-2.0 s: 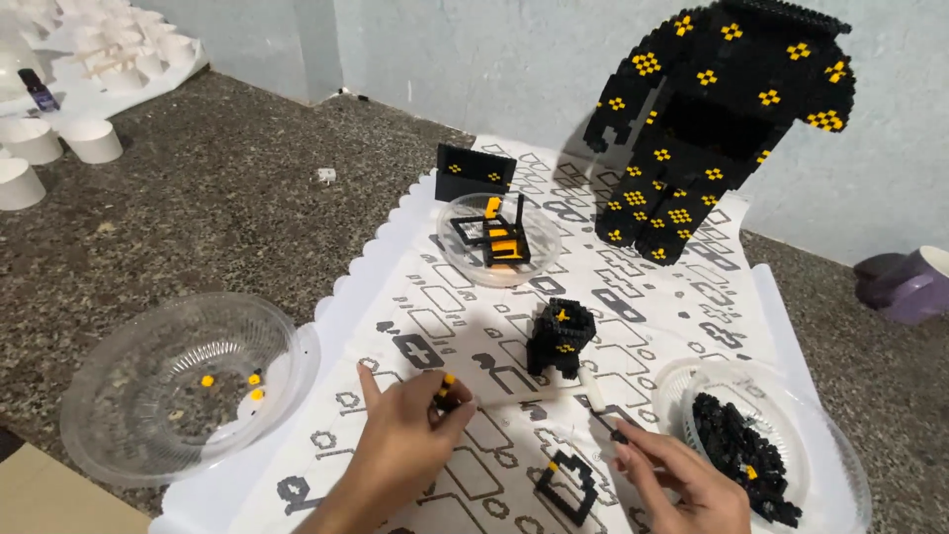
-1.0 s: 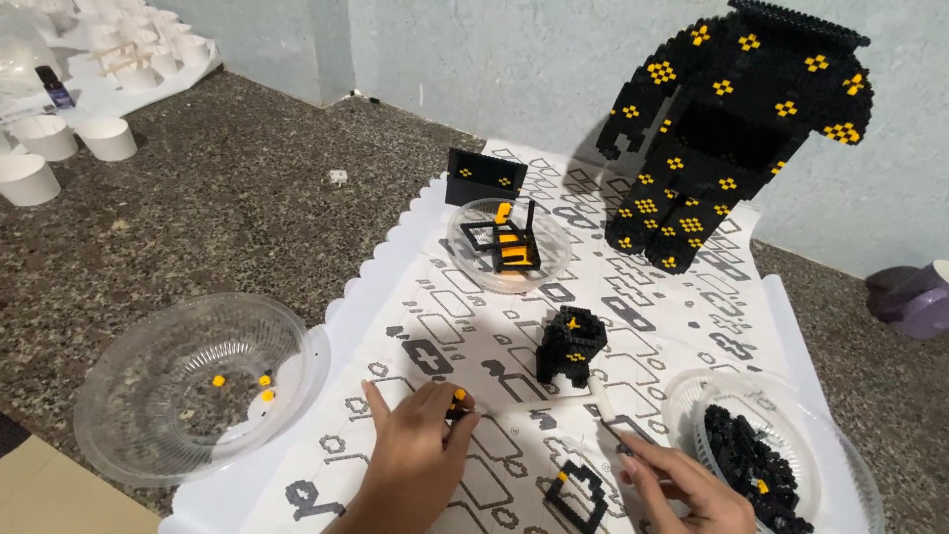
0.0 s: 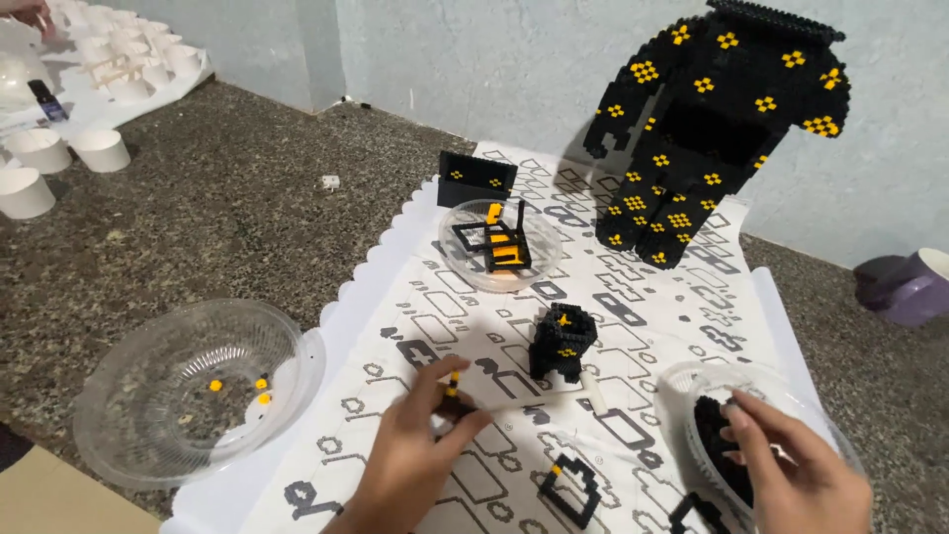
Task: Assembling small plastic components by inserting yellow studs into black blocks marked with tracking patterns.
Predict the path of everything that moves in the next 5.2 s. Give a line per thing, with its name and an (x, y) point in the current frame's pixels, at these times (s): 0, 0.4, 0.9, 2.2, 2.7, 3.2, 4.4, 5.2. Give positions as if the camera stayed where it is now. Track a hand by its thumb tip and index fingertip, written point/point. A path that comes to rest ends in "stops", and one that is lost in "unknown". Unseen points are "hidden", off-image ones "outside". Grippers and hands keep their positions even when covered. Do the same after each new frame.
small black and yellow brick frame: (451, 395) (578, 340) (615, 358) (632, 386) (627, 387) (626, 386) (633, 401) (647, 417)
left hand: (486, 412)/(472, 369) (607, 370)/(592, 308) (611, 371)/(620, 318) (625, 392)/(644, 363) (622, 390)/(639, 361) (620, 386)/(637, 361) (627, 402)/(641, 374) (663, 451)/(670, 375)
right hand: (733, 412)/(734, 396) (743, 415)/(742, 401) (780, 418)/(773, 398) (772, 453)/(762, 422) (755, 482)/(740, 435) (785, 456)/(748, 426) (755, 447)/(741, 443) (683, 449)/(671, 427)

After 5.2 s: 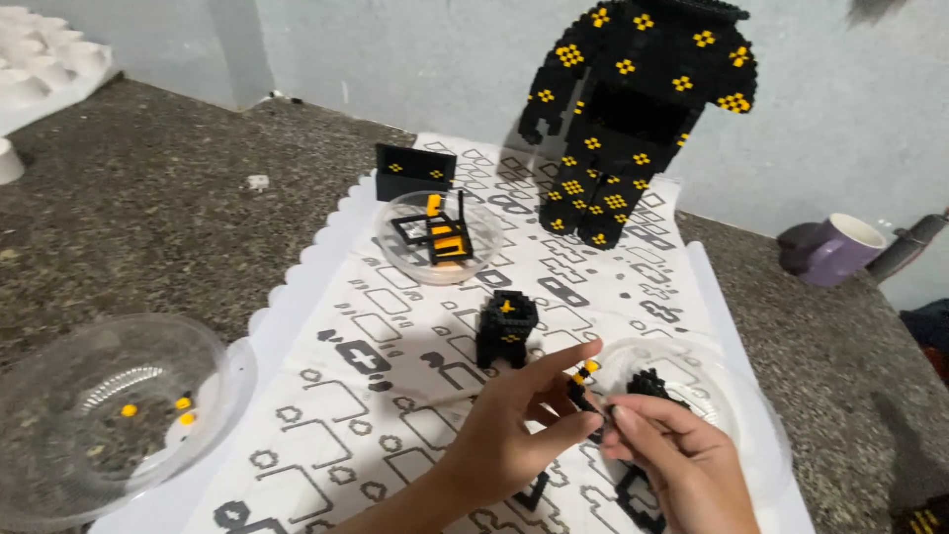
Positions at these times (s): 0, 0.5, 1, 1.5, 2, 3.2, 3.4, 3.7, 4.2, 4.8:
small black and yellow brick frame: (583, 390) (585, 393) (588, 397) (584, 396) (585, 397) (529, 413) (530, 413) (536, 414) (545, 415) (544, 416)
small white plastic hammer: hidden hidden hidden hidden hidden hidden hidden (543, 378) (555, 396) (557, 398)
left hand: (594, 421)/(598, 347) (593, 422)/(591, 372) (593, 426)/(590, 376) (597, 425)/(589, 375) (596, 423)/(590, 374) (492, 403)/(524, 381) (513, 391)/(516, 379) (522, 386)/(540, 377) (561, 389)/(550, 405) (563, 387)/(555, 404)
right hand: (620, 417)/(609, 398) (621, 415)/(605, 401) (620, 416)/(605, 402) (620, 417)/(603, 402) (618, 416)/(602, 402) (554, 433)/(549, 426) (555, 429)/(546, 423) (550, 427)/(550, 421) (556, 428)/(559, 393) (554, 427)/(556, 399)

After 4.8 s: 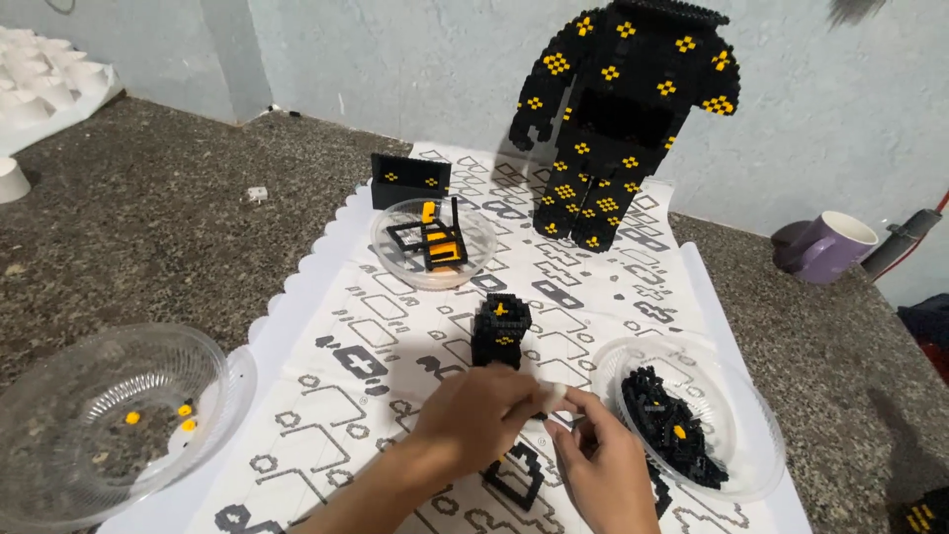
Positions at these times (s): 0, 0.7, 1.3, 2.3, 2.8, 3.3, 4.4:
left hand: (556, 386)/(550, 403) (550, 392)/(545, 399) (544, 398)/(542, 406) (539, 398)/(539, 407) (533, 395)/(539, 393) (539, 392)/(538, 392) (547, 401)/(538, 412)

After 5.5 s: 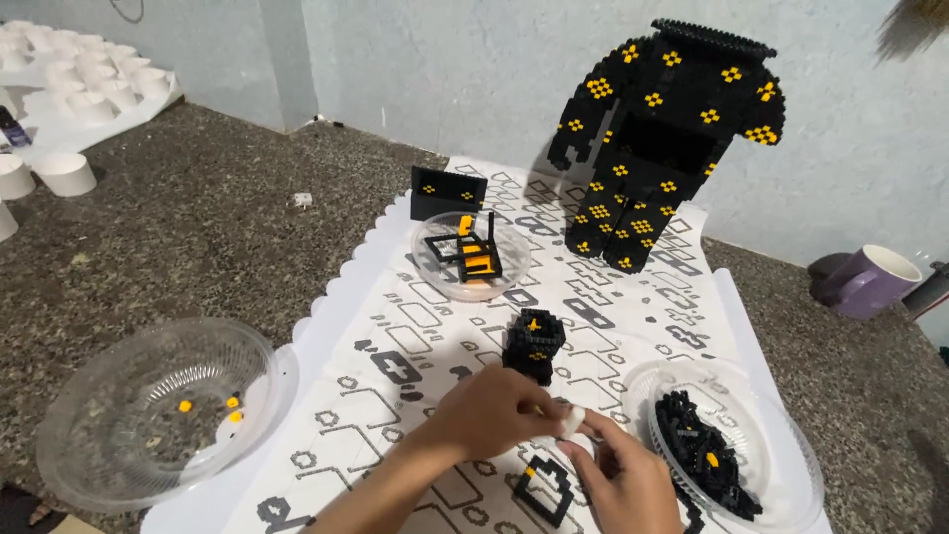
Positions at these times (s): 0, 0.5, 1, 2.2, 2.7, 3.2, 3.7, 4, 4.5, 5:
small black and yellow brick frame: hidden (567, 421) (578, 422) (581, 405) (586, 409) (586, 406) (564, 372) (567, 385) (570, 383) (573, 390)
small white plastic hammer: (569, 421) (557, 375) hidden hidden hidden hidden hidden hidden hidden hidden
left hand: (572, 417)/(566, 421) (537, 376)/(560, 366) (566, 422)/(577, 402) (602, 427)/(592, 443) (603, 427)/(571, 443) (603, 428)/(585, 442) (585, 392)/(583, 395) (587, 400)/(589, 402) (590, 401)/(594, 409) (593, 405)/(592, 412)
right hand: (562, 446)/(574, 415) (576, 455)/(579, 410) (607, 435)/(621, 400) (608, 436)/(610, 417) (615, 439)/(618, 423) (617, 436)/(621, 421) (793, 400)/(797, 383) (775, 417)/(769, 395) (711, 462)/(697, 424) (716, 450)/(718, 402)

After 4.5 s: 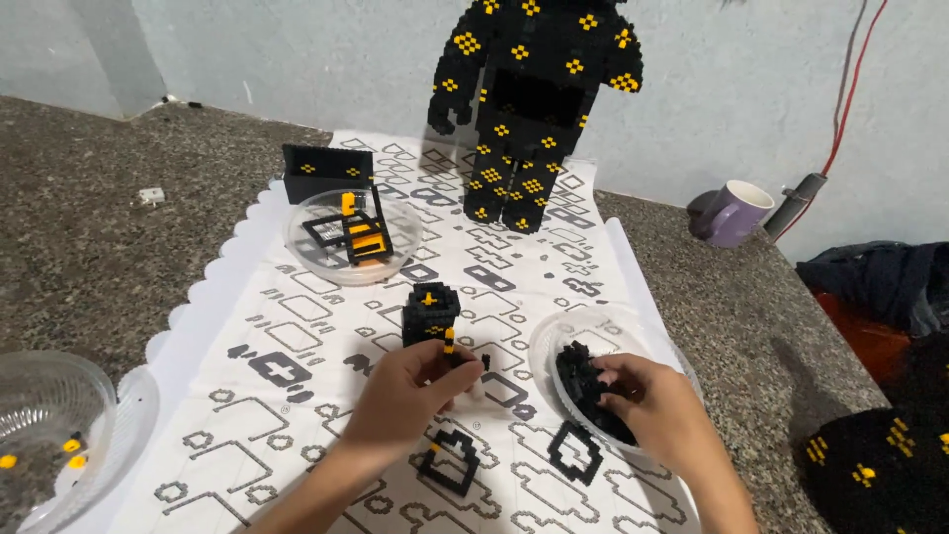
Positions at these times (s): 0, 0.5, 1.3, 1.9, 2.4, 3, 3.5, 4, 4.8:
small black and yellow brick frame: (458, 353) (462, 360) (455, 358) (459, 361) (482, 374) (492, 382) (495, 387) (490, 392) (477, 387)
tiny black brick: hidden (615, 376) (622, 360) (597, 351) (524, 393) (525, 395) (524, 397) (520, 402) (511, 387)
left hand: (479, 367)/(485, 374) (482, 371)/(483, 378) (469, 375)/(473, 362) (475, 375)/(476, 368) (498, 391)/(503, 381) (507, 411)/(508, 393) (512, 417)/(508, 400) (515, 420)/(504, 402) (504, 408)/(489, 395)
right hand: (605, 401)/(592, 368) (605, 390)/(604, 345) (615, 369)/(619, 339) (593, 365)/(601, 333) (533, 395)/(530, 379) (536, 385)/(534, 372) (535, 388)/(538, 370) (527, 395)/(533, 377) (517, 397)/(514, 378)

